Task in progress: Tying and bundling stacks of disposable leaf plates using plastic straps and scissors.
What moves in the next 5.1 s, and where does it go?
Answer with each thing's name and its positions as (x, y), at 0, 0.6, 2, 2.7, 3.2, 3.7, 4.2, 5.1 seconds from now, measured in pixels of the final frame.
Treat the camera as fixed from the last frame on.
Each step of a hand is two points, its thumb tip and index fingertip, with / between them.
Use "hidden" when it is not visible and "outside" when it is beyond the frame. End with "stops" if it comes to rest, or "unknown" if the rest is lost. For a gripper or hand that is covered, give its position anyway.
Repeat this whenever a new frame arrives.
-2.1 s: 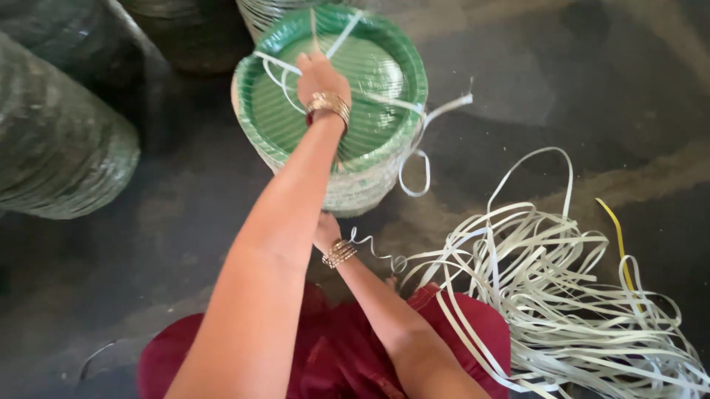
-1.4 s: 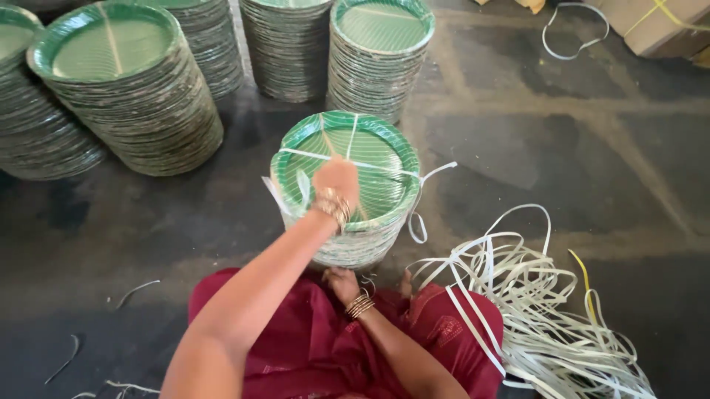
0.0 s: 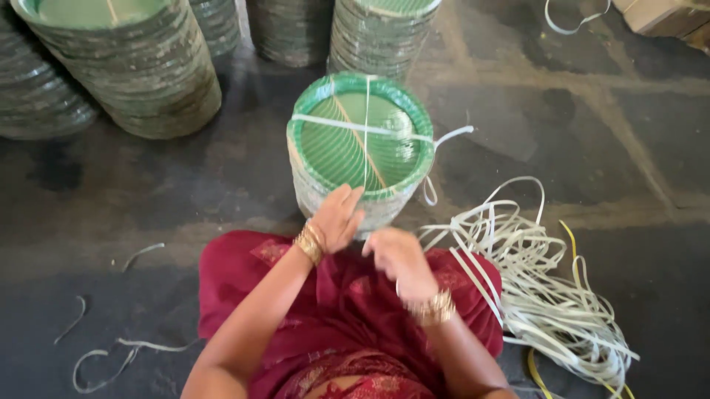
white plastic tying strap: (365, 186) (365, 198) (355, 174) (370, 122) (362, 160) (357, 192) (348, 180) (355, 178)
left hand: (360, 214)/(361, 188) (360, 220)/(363, 202) (353, 207)/(350, 191) (352, 211)/(353, 196) (347, 210)/(353, 201) (352, 188)/(360, 185) (348, 182)/(356, 184) (361, 171)/(365, 173)
right hand: (373, 246)/(369, 259) (378, 210)/(369, 222) (370, 136)/(370, 130) (379, 107)/(390, 105) (360, 161)/(353, 154) (317, 277)/(318, 265) (345, 289)/(350, 279) (358, 203)/(355, 188)

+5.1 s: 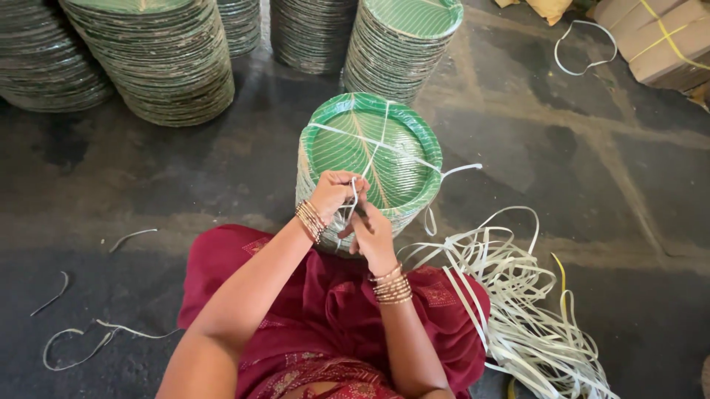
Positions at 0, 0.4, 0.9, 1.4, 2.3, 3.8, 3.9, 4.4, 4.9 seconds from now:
strapped stack of green leaf plates: (367, 172) (367, 172) (367, 172) (367, 172) (361, 177) (373, 178) (374, 176) (383, 160) (383, 174)
white plastic tying strap: (355, 191) (353, 194) (349, 208) (338, 234) (354, 221) (375, 212) (375, 211) (397, 196) (392, 210)
left hand: (362, 185)/(365, 187) (361, 186)/(366, 187) (360, 185)/(365, 188) (355, 192)/(359, 198) (347, 255)/(350, 250) (346, 249)/(347, 248) (346, 257)/(349, 256) (379, 237)/(378, 239) (367, 259)/(377, 254)
right hand: (356, 215)/(355, 200) (353, 215)/(355, 200) (355, 301)/(357, 307) (382, 358)/(383, 357) (362, 194)/(357, 205) (409, 158)/(409, 167) (410, 154)/(408, 162) (436, 135)/(434, 142) (390, 152)/(391, 158)

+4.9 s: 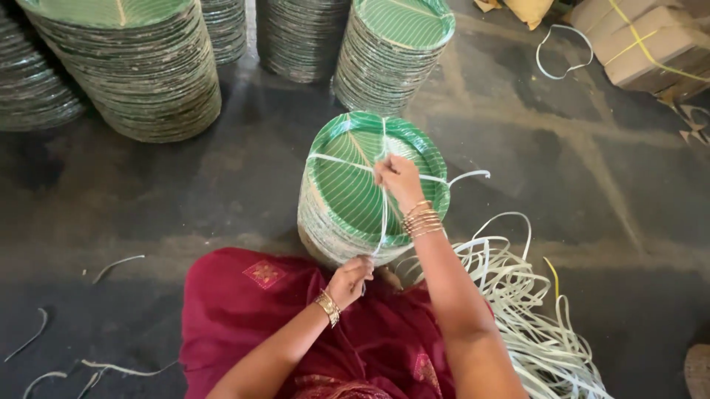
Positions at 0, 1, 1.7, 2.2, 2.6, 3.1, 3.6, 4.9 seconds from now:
strapped stack of green leaf plates: (373, 188) (357, 184) stops
white plastic tying strap: (384, 226) (371, 222) (369, 228) (365, 239) (364, 239) (361, 247) (365, 235) (354, 232)
left hand: (360, 277)/(371, 272) (370, 296)/(370, 294) (358, 259)/(352, 256) (372, 217)/(371, 222) (375, 205)/(374, 211) (362, 247)/(369, 220) (358, 251)/(353, 246) (354, 246)/(357, 259)
right hand: (380, 166)/(381, 173) (365, 255)/(366, 242) (370, 257)/(367, 253) (365, 260)/(365, 263) (366, 260)/(358, 257) (360, 257)/(358, 259) (368, 252)/(367, 258) (365, 249)/(360, 243)

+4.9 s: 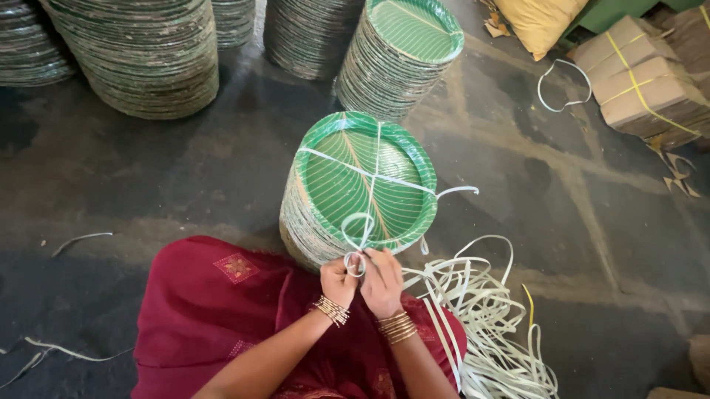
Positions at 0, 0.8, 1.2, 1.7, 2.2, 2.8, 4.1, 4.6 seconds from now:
white plastic tying strap: (361, 242) (364, 244) (369, 240) (369, 234) (366, 243) (366, 238) (363, 239) (366, 259)
left hand: (357, 255)/(357, 269) (366, 324)/(366, 304) (383, 298)/(390, 276) (363, 246)/(362, 245) (350, 266)/(342, 263) (357, 253)/(346, 267) (353, 252)/(340, 267) (352, 255)/(339, 264)
right hand: (371, 261)/(367, 255) (352, 258)/(356, 255) (369, 250)/(376, 244) (365, 258)/(362, 257) (368, 254)/(367, 255) (368, 223)/(370, 224) (400, 240)/(394, 236) (385, 304)/(379, 315)

